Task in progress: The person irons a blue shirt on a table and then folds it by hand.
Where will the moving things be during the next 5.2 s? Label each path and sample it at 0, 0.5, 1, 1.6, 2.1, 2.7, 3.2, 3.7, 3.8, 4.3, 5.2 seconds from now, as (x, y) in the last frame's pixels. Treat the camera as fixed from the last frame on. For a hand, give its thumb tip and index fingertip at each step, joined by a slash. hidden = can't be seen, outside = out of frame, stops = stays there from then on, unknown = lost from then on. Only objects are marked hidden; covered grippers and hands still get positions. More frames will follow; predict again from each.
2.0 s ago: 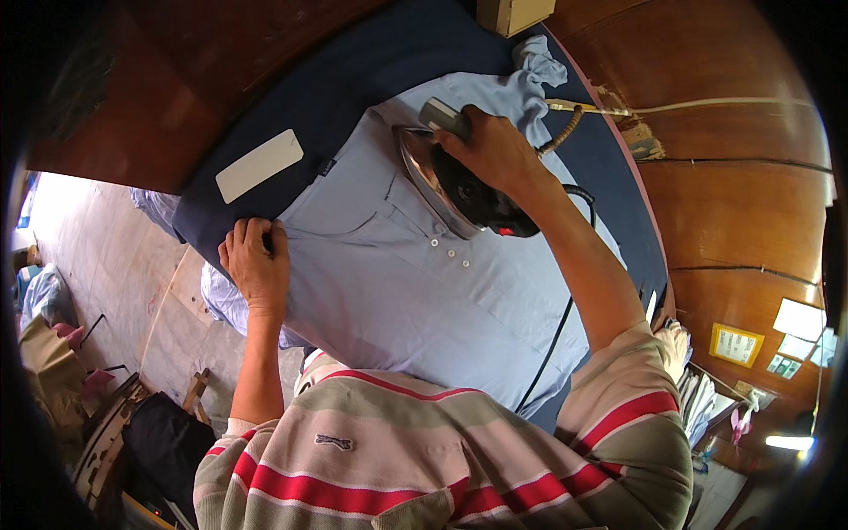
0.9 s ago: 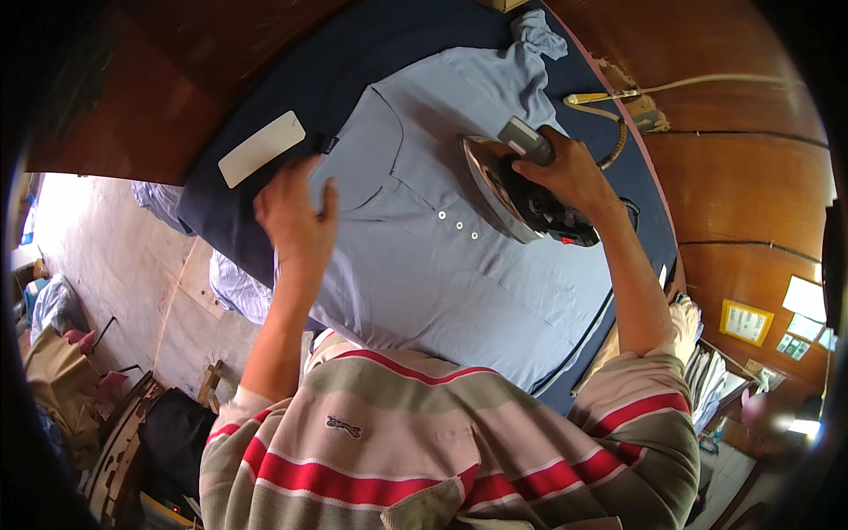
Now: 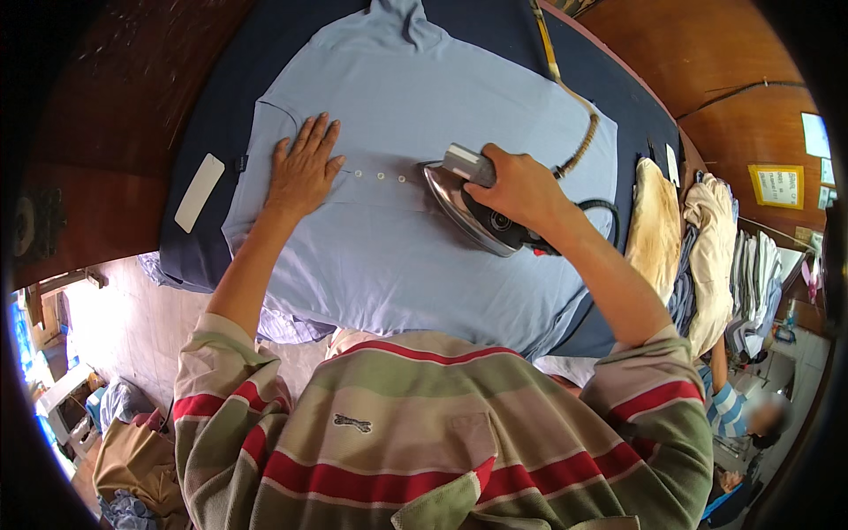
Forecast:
black and steel steam iron: (484, 205) (500, 205) (585, 227) (663, 239) (679, 244) stops
light blue buttoned shirt: (421, 196) (421, 196) (421, 196) (421, 196) (421, 196) (421, 196) (436, 189) (448, 181) (454, 182) (435, 177) (433, 175)
left hand: (337, 157)/(336, 121) (312, 149)/(314, 115) (310, 148)/(310, 115) (455, 255)/(468, 222) (534, 333)/(546, 321) (338, 158)/(326, 124) (301, 38)/(280, 20) outside outside (250, 272)/(229, 271) (311, 136)/(298, 131)
right hand: (475, 181)/(491, 162) (464, 186)/(473, 160) (558, 193)/(563, 173) (660, 221)/(670, 206) (616, 228)/(622, 216) (549, 218)/(564, 191) (604, 134)/(609, 136) (621, 102)/(622, 102) (614, 110)/(622, 108) (569, 311)/(575, 317) (579, 190)/(590, 171)

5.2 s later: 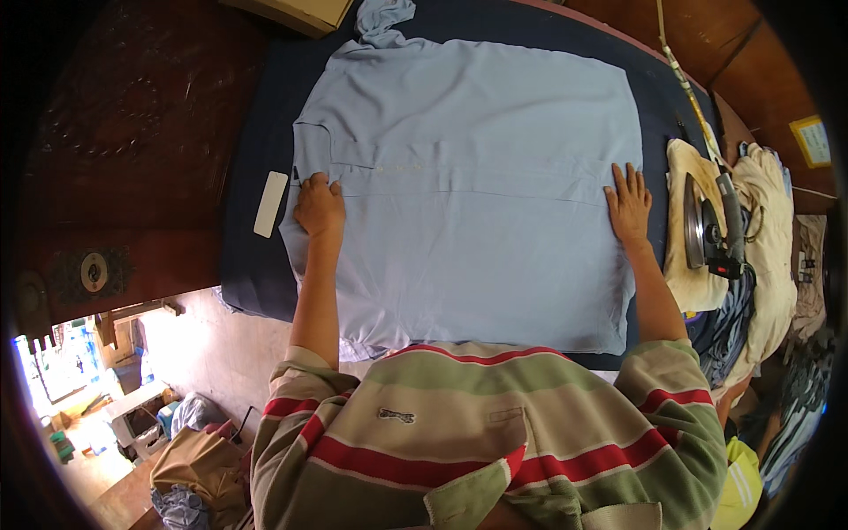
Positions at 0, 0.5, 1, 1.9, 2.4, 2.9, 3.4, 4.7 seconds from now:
black and steel steam iron: (712, 225) (712, 225) (712, 225) (533, 241) (345, 245) (322, 242) (299, 247) (298, 280)
left hand: (335, 182)/(323, 179) (345, 165)/(333, 142) (342, 168)/(330, 144) (304, 221)/(287, 211) (293, 224)/(287, 226) (291, 220)/(288, 225) (308, 273)/(291, 270) (309, 293)/(299, 297)
right hand: (608, 188)/(617, 165) (605, 183)/(619, 158) (633, 178)/(645, 160) (532, 224)/(549, 188) (318, 218)/(350, 187) (299, 213)/(327, 186) (276, 225)/(299, 195) (280, 279)/(289, 245)

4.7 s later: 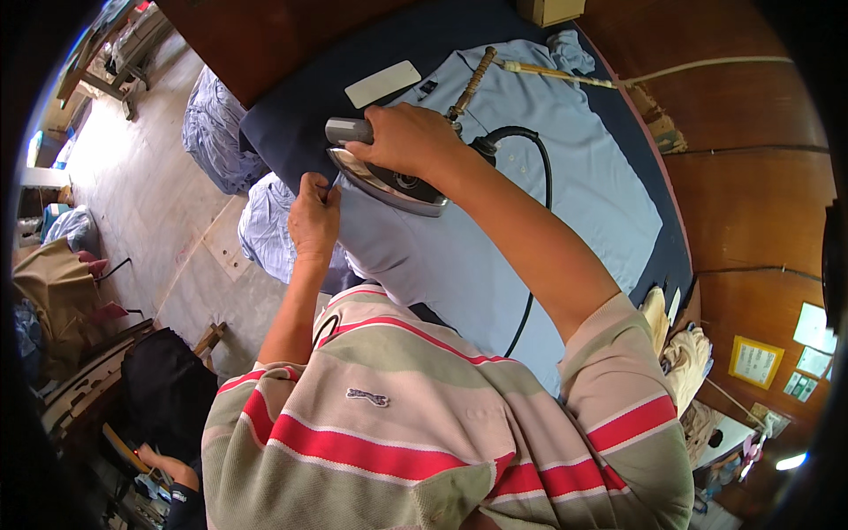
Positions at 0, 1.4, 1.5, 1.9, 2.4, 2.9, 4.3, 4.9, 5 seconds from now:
black and steel steam iron: (394, 172) (436, 160) (426, 171) (423, 212) (482, 314) (505, 325) (553, 138) (519, 103) (519, 93)
left hand: (334, 189)/(321, 186) (366, 112)/(361, 110) (364, 115)/(359, 113) (358, 115)/(362, 111) (385, 166)/(387, 135) (381, 166)/(381, 134) (472, 169)/(491, 137) (541, 239)/(553, 219) (541, 239)/(553, 218)
right hand: (356, 154)/(383, 133) (414, 118)/(449, 122) (403, 144)/(436, 139) (394, 195)/(423, 179) (463, 330)/(485, 307) (493, 324)/(511, 305) (548, 118)/(560, 116) (504, 82)/(513, 72) (502, 75)/(510, 63)

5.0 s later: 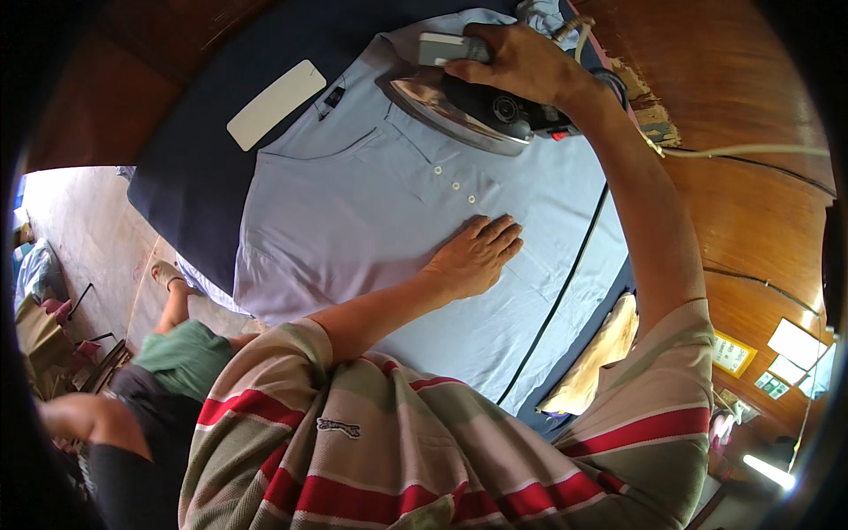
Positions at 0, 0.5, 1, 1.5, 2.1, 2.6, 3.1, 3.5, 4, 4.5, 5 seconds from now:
black and steel steam iron: (474, 103) (484, 125) (406, 134) (384, 152) (468, 236) (460, 249) (435, 253) (517, 292) (533, 269) (501, 170) (546, 185)
left hand: (500, 266)/(516, 240) (500, 267)/(517, 240) (506, 271)/(521, 243) (507, 271)/(521, 244) (375, 217)/(389, 194) (395, 128)/(408, 92) (392, 123)/(406, 90) (412, 118)/(420, 85) (404, 130)/(424, 94) (404, 117)/(414, 76) (398, 119)/(419, 81)
right hand: (449, 73)/(465, 47) (479, 117)/(481, 84) (398, 151)/(385, 106) (371, 178)/(365, 134) (462, 212)/(490, 192) (453, 212)/(485, 213) (433, 215)/(460, 210) (526, 256)/(535, 257) (544, 244)/(553, 239) (491, 142)/(509, 123) (544, 148)/(556, 132)

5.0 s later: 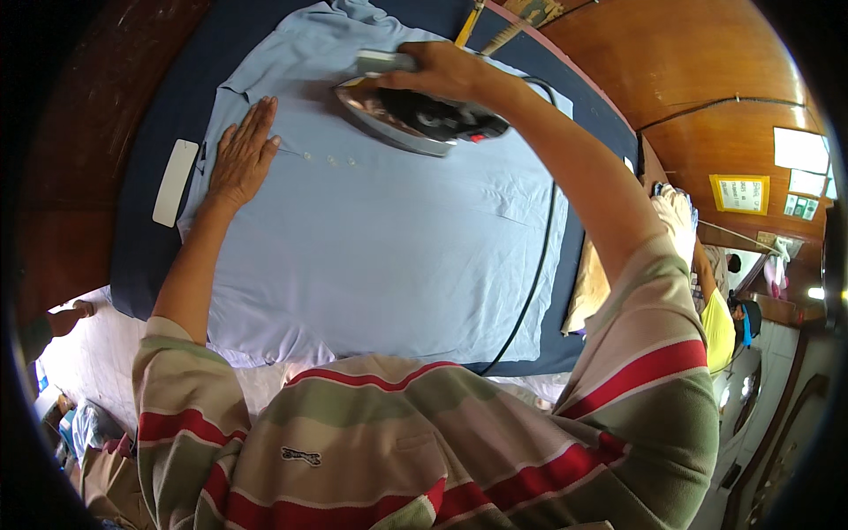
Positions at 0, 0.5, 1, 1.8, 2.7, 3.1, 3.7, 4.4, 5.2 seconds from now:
black and steel steam iron: (411, 113) (544, 198) (525, 207) (538, 252) (547, 210) (534, 197) (540, 214) (573, 286) (563, 283)
right hand: (376, 84)/(397, 64) (540, 167)/(549, 164) (520, 200)/(530, 189) (546, 240)/(555, 228) (552, 185)/(563, 180) (535, 169)/(544, 165) (549, 183)/(560, 187) (594, 259)/(596, 265) (577, 255)/(583, 258)

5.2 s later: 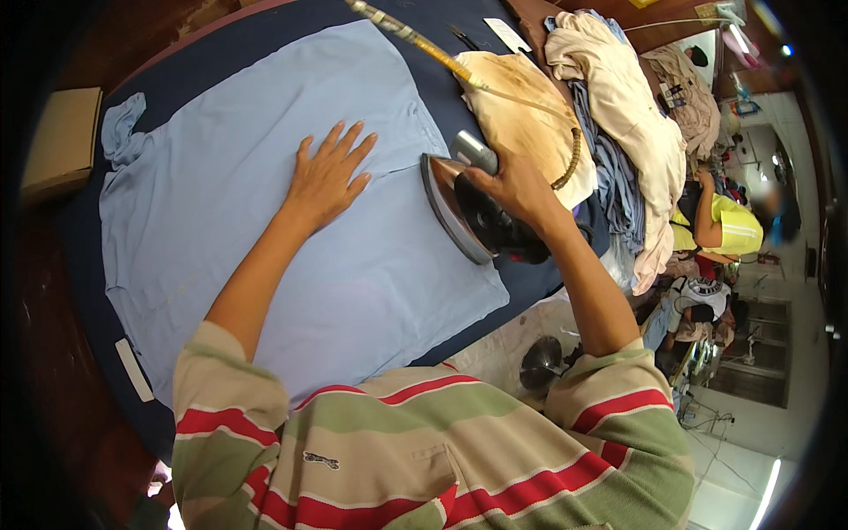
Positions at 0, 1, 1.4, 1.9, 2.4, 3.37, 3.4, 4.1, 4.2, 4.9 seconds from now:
black and steel steam iron: (477, 208) (454, 202) (467, 221) (498, 255) (481, 214) (412, 380) (403, 368) (335, 408) (341, 410) (349, 351)
left hand: (354, 180)/(363, 143) (338, 323)/(337, 303) (475, 347)/(487, 317) (468, 355)/(482, 333) (495, 327)/(508, 302) (377, 402)/(371, 401) (352, 413)/(348, 411) (273, 417)/(280, 412) (275, 419)/(283, 414) (317, 405)/(302, 411)
right hand: (468, 170)/(486, 163) (439, 156)/(461, 146) (454, 179)/(478, 169) (493, 213)/(510, 199) (470, 172)/(488, 161) (390, 395)/(372, 362) (381, 387)/(364, 352) (311, 427)/(297, 394) (309, 425)/(294, 391) (327, 356)/(304, 324)

